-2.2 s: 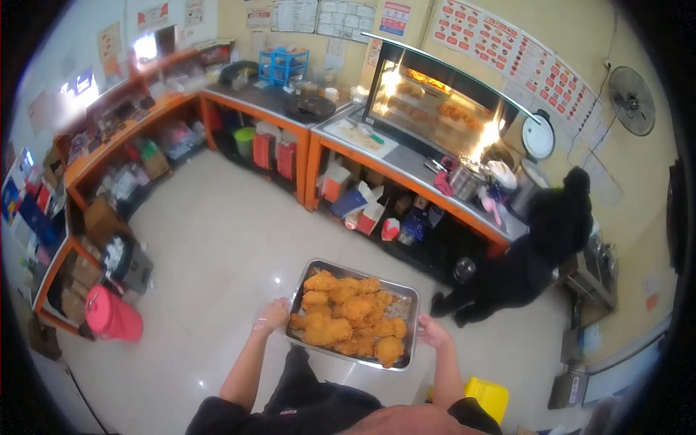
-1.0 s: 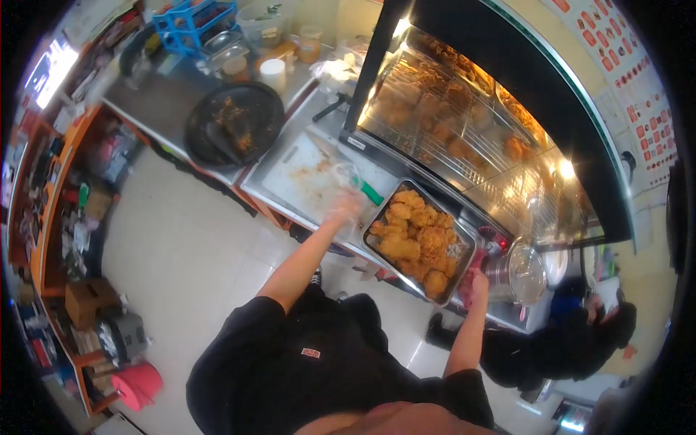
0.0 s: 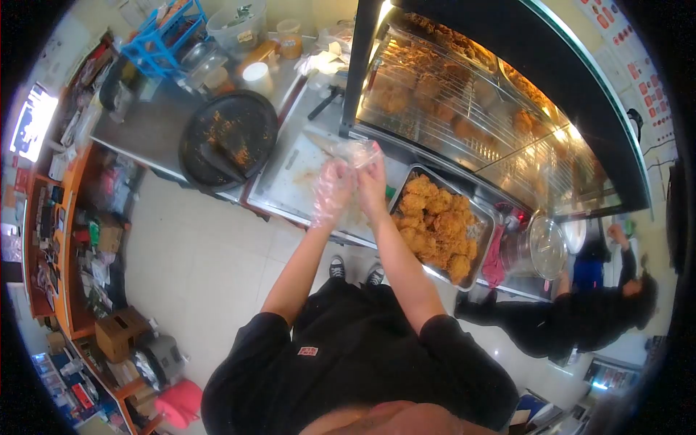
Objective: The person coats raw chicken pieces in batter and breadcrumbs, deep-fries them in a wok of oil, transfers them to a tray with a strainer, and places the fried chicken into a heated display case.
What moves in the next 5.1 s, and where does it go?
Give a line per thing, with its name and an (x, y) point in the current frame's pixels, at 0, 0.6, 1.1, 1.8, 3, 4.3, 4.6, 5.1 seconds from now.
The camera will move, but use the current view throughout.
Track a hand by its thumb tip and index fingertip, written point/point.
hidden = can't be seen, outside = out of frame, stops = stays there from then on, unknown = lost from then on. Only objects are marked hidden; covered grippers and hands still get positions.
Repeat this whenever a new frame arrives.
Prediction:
sliding glass door: (547, 174) (547, 174) (547, 174) (543, 173) (467, 128) stops
left hand: (350, 172)/(344, 169) (377, 196)/(377, 192) (408, 215)/(411, 210) (277, 243)/(273, 238) (312, 241)/(308, 237) (316, 325)/(312, 322) (312, 317)/(307, 311) (308, 322)/(304, 318)
right hand: (359, 165)/(366, 149) (394, 171)/(389, 158) (442, 162)/(445, 148) (579, 209)/(580, 207) (454, 237)/(451, 213) (564, 108)/(567, 105) (566, 116)/(567, 113) (428, 201)/(428, 181)

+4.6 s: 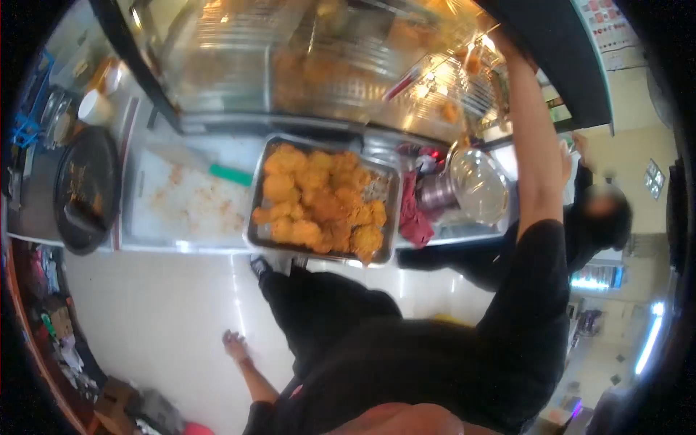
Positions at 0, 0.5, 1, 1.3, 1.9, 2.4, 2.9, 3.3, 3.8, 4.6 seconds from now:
fried chicken piece: (285, 160) (285, 160) (284, 164) (321, 154) (497, 44) hidden hidden hidden hidden hidden
fried chicken piece: (280, 187) (280, 187) (280, 187) (280, 187) (280, 187) (280, 187) (280, 187) (284, 166) (501, 47) hidden
left hand: (235, 336)/(230, 330) (235, 342)/(230, 337) (242, 344)/(238, 339) (242, 344)/(237, 338) (246, 333)/(245, 332) (250, 347)/(249, 346) (245, 341)/(244, 339) (245, 353)/(244, 351) (246, 335)/(246, 332) (249, 343)/(248, 341)
right hand: (482, 18)/(482, 14) (286, 186)/(281, 157) (287, 182)/(277, 160) (343, 143)/(325, 133) (483, 29)/(489, 15) outside (357, 161)/(354, 141) (280, 180)/(276, 158) (486, 51)/(504, 40) (317, 177)/(319, 150)

